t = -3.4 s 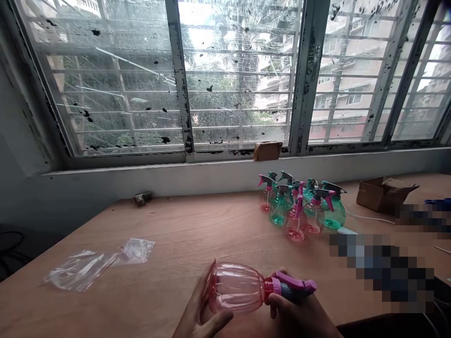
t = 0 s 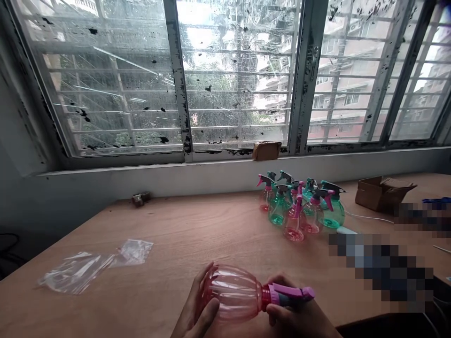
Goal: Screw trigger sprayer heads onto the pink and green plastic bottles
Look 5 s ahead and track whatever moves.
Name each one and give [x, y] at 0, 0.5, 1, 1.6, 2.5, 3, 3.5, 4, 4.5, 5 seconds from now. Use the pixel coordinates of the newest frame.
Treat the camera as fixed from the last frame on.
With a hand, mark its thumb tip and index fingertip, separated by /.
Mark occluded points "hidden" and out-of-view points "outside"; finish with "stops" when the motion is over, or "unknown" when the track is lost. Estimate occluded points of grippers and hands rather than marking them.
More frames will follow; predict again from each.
left hand: [212, 295]/[213, 265] [218, 317]/[214, 266] [218, 303]/[212, 267] [209, 294]/[212, 263] [222, 315]/[213, 265] [220, 312]/[209, 266] [214, 299]/[212, 268] [212, 299]/[212, 266] [216, 303]/[212, 268] [224, 313]/[214, 264]
right hand: [264, 309]/[268, 298] [265, 309]/[269, 298] [265, 307]/[269, 296] [265, 307]/[269, 296] [264, 306]/[269, 297] [265, 302]/[269, 297] [266, 304]/[269, 296] [263, 305]/[269, 300] [265, 299]/[269, 291] [269, 300]/[272, 295]

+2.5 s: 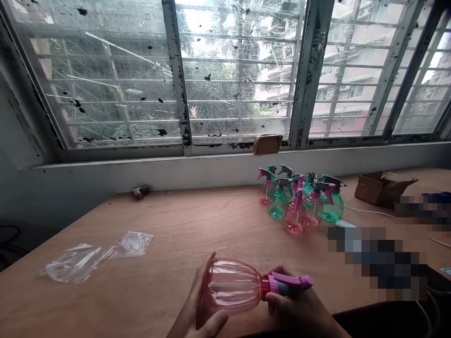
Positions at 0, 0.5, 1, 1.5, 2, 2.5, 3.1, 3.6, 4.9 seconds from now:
grey sprayer head with pink trigger: [289, 284] [288, 282] [289, 283] [286, 283] [290, 281] [291, 281] [289, 276] [291, 273] [288, 276]
left hand: [220, 304]/[212, 256] [219, 301]/[207, 257] [213, 289]/[211, 259] [211, 289]/[211, 257] [214, 293]/[211, 259] [223, 302]/[213, 256] [225, 303]/[215, 257] [227, 310]/[215, 259] [226, 312]/[214, 258]
right hand: [262, 295]/[267, 287] [263, 292]/[267, 287] [263, 293]/[267, 286] [261, 294]/[267, 290] [263, 289]/[267, 282] [267, 289]/[270, 285] [267, 284]/[270, 282] [270, 280]/[271, 285] [270, 285]/[266, 284]

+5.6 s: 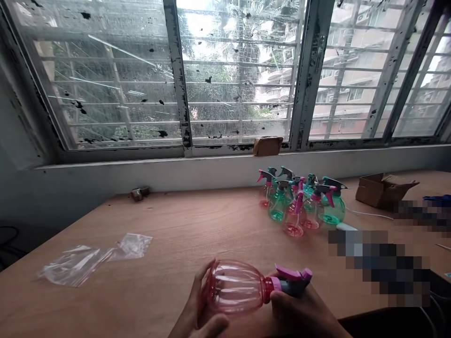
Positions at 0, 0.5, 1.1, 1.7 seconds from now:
left hand: [222, 313]/[213, 260] [230, 326]/[215, 261] [207, 287]/[216, 264] [221, 311]/[217, 263]

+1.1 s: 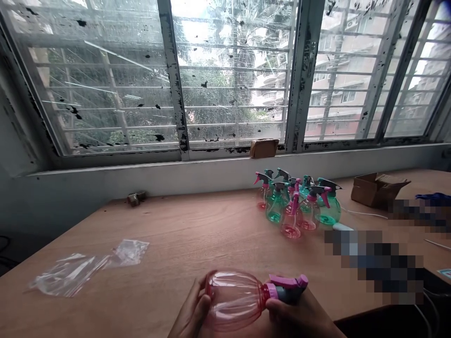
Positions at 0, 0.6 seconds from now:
left hand: [205, 293]/[214, 269] [218, 318]/[215, 268]
right hand: [264, 301]/[268, 307] [265, 299]/[264, 293]

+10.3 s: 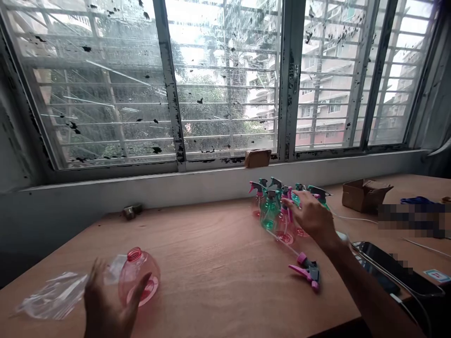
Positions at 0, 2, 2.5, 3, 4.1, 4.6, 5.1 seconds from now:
slim pink plastic bottle: [285, 229] [200, 313] [173, 259] [163, 257] stops
pink and grey sprayer head with dark trigger: [289, 199] [282, 226] [277, 266] stops
pink plastic bottle: [302, 226] [302, 226] [302, 226] [302, 226] hidden hidden [149, 277]
grey sprayer head with pink trigger: hidden [309, 199] [309, 199] [312, 199] hidden [298, 260] [287, 264]
left hand: [148, 270]/[113, 250] [204, 305]/[206, 287] [178, 256]/[166, 237] [182, 248]/[164, 221] unknown
right hand: [289, 201]/[292, 196] [289, 227]/[282, 219] [293, 251]/[287, 243] [302, 194]/[317, 201] unknown

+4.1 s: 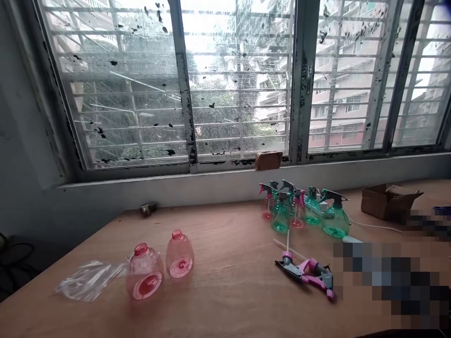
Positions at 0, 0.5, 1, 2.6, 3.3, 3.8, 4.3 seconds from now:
pink plastic bottle: hidden hidden [167, 268] [179, 246] stops
grey sprayer head with pink trigger: hidden [310, 265] [299, 268] stops
green plastic bottle: [280, 219] [280, 219] [280, 219] hidden [155, 272] stops
green and grey sprayer head: [283, 197] [283, 197] [282, 195] [299, 253] stops
pink plastic bottle: [297, 216] [297, 216] [297, 216] [297, 216] [253, 226] [224, 250] [190, 279]
pink and grey sprayer head: [300, 195] [300, 195] [300, 195] [300, 195] [285, 220] [292, 240] [299, 258]

